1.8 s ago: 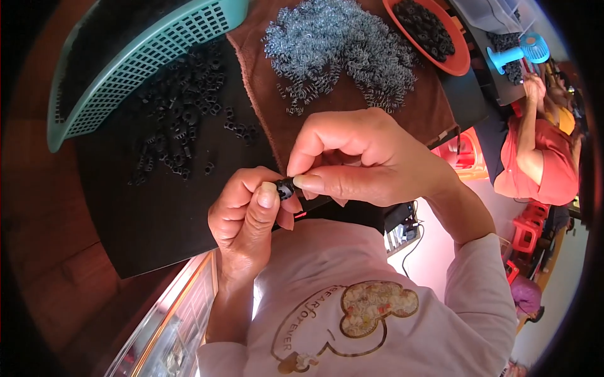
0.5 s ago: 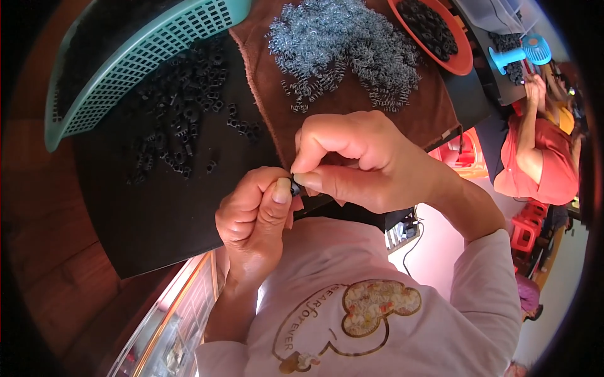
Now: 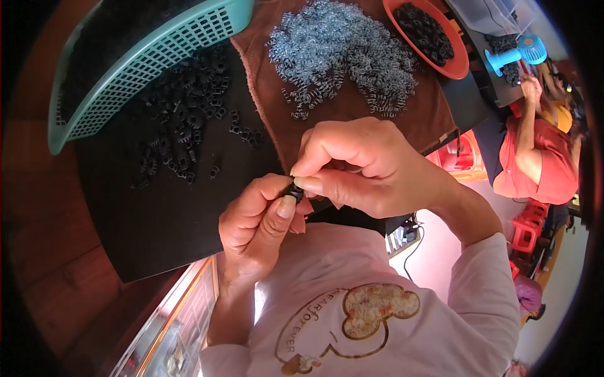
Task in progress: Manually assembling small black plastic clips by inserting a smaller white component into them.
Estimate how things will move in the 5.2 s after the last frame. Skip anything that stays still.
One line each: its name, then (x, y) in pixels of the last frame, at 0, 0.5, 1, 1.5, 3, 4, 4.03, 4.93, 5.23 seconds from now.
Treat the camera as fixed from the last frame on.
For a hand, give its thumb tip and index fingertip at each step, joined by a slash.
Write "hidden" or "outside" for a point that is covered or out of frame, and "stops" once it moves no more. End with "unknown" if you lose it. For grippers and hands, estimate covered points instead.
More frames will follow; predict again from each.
black plastic clip body: (293, 193) (297, 194) (297, 191) (294, 184) (334, 151) hidden hidden hidden hidden
black plastic clip body: hidden hidden hidden hidden hidden hidden hidden (212, 120) (257, 152)
left hand: (287, 199)/(299, 187) (294, 202)/(300, 184) (292, 194)/(301, 185) (288, 189)/(299, 180) (285, 191)/(296, 166) (300, 191)/(311, 186) (300, 192)/(312, 186) (299, 191)/(309, 185) (245, 196)/(246, 156)
right hand: (308, 187)/(312, 184) (316, 181)/(320, 180) (313, 183)/(309, 184) (304, 183)/(301, 171) (339, 152)/(343, 117) (233, 131)/(221, 125) (224, 135)/(213, 130) (231, 123)/(230, 112) (275, 157)/(250, 135)

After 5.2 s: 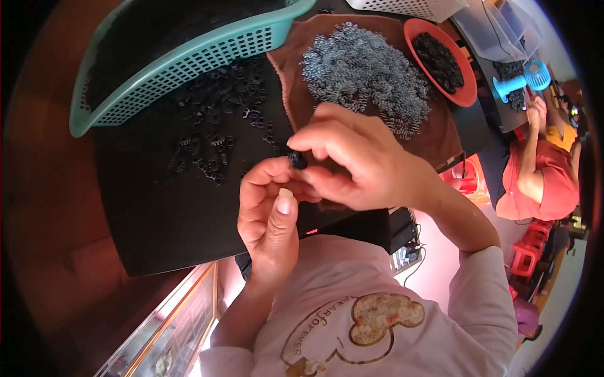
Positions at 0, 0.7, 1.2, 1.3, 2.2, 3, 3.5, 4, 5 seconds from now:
black plastic clip body: (297, 160) (297, 188) (310, 187) (311, 186) (305, 186) (302, 192) (304, 186) (292, 184) (309, 196)
small silvery coil spring: hidden hidden hidden hidden (319, 179) (306, 193) (305, 183) (295, 183) (313, 196)
left hand: (285, 199)/(285, 164) (288, 198)/(292, 181) (307, 198)/(305, 184) (307, 199)/(305, 182) (293, 193)/(305, 175) (288, 195)/(301, 175) (287, 192)/(300, 174) (279, 190)/(289, 170) (297, 201)/(309, 185)
right hand: (310, 168)/(296, 144) (406, 114)/(398, 101) (382, 129)/(386, 128) (375, 136)/(378, 133) (334, 172)/(327, 172) (319, 209)/(298, 177) (326, 202)/(296, 162) (318, 199)/(302, 181) (258, 126)/(256, 122)

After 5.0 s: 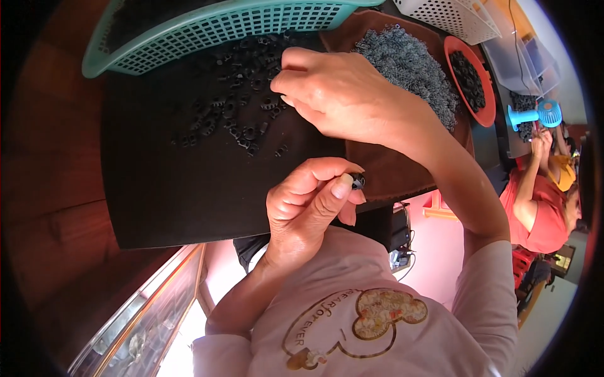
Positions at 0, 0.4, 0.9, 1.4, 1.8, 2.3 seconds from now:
small black plastic insert: hidden hidden hidden (362, 136) (376, 152) (371, 175)
right hand: (302, 101)/(299, 96) (297, 106)/(298, 98) (296, 106)/(301, 95) (378, 140)/(362, 137) (385, 154)/(369, 146) (384, 171)/(377, 170)

